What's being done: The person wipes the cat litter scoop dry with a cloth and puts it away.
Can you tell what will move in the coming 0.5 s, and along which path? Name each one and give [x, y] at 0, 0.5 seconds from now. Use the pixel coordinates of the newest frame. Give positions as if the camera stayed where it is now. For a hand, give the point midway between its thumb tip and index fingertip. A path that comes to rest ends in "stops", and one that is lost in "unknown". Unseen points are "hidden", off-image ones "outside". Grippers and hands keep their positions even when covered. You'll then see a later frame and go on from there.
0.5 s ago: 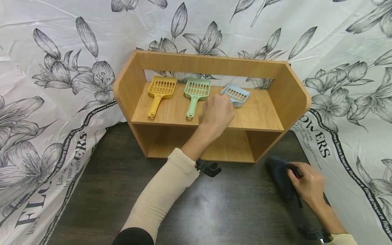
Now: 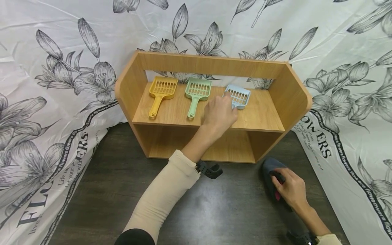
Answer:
right hand: [273, 175] [262, 179]

